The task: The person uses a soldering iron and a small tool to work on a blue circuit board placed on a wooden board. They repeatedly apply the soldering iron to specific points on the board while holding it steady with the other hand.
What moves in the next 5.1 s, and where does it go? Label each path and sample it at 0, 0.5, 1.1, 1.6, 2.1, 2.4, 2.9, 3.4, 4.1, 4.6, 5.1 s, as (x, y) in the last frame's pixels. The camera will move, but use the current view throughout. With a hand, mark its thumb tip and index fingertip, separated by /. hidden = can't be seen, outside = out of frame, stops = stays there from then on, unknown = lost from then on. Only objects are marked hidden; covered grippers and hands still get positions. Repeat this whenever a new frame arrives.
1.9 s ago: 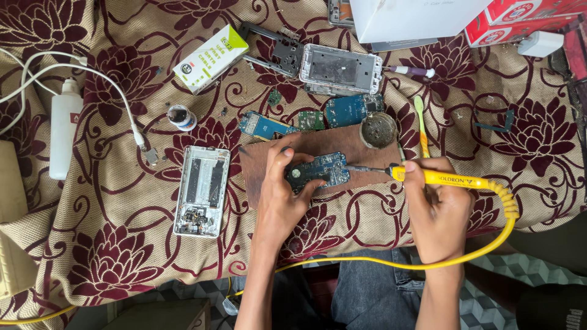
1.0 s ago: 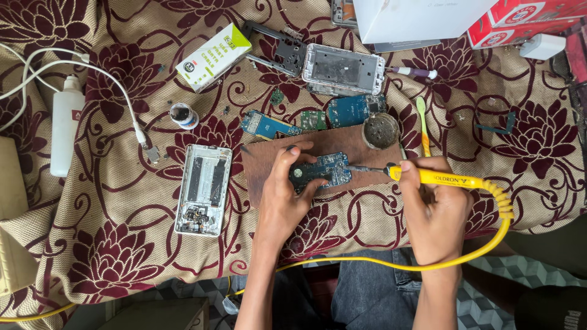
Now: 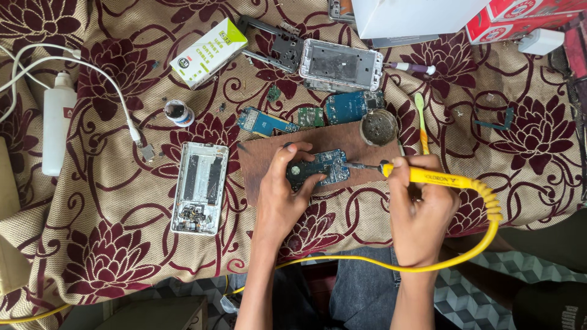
yellow soldering iron: (420, 175) (420, 181) (422, 182) (421, 182) (423, 183) (421, 187) (429, 190) (425, 189) (422, 191) (427, 194) (423, 192)
left hand: (323, 176)/(297, 141) (324, 175)/(299, 139) (296, 164)/(283, 141) (324, 177)/(295, 142) (319, 177)/(294, 139) (321, 177)/(297, 138) (320, 176)/(302, 139) stops
right hand: (397, 164)/(401, 172) (399, 167)/(400, 176) (400, 168)/(399, 174) (400, 167)/(400, 174) (403, 170)/(403, 173) (403, 173)/(403, 174) (417, 174)/(412, 171) (413, 173)/(407, 174) (411, 175)/(408, 176) (416, 175)/(413, 178) (411, 175)/(407, 178)

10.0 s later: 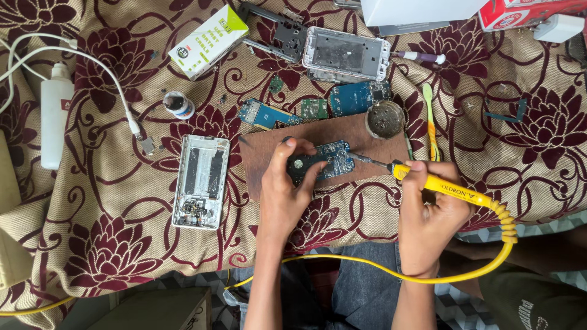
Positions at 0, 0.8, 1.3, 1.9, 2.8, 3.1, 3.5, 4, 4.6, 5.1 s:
yellow soldering iron: (428, 182) (424, 180) (425, 177) (418, 173) stops
left hand: (323, 164)/(293, 133) (309, 162)/(281, 147) (308, 161)/(284, 146) (303, 155)/(281, 142) stops
right hand: (415, 166)/(414, 169) (409, 165)/(409, 170) (412, 162)/(411, 167) (405, 158)/(406, 167) stops

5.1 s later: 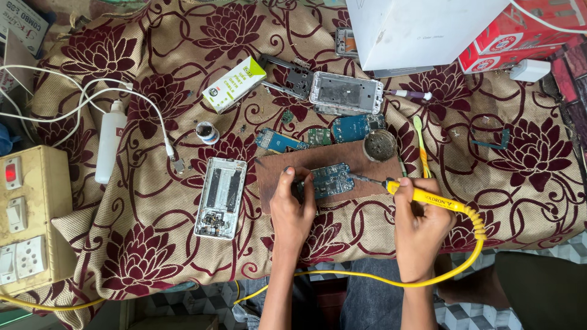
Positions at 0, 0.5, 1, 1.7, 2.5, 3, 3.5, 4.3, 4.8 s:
left hand: (309, 179)/(288, 162) (320, 180)/(293, 165) (321, 181)/(297, 166) (321, 181)/(299, 165) stops

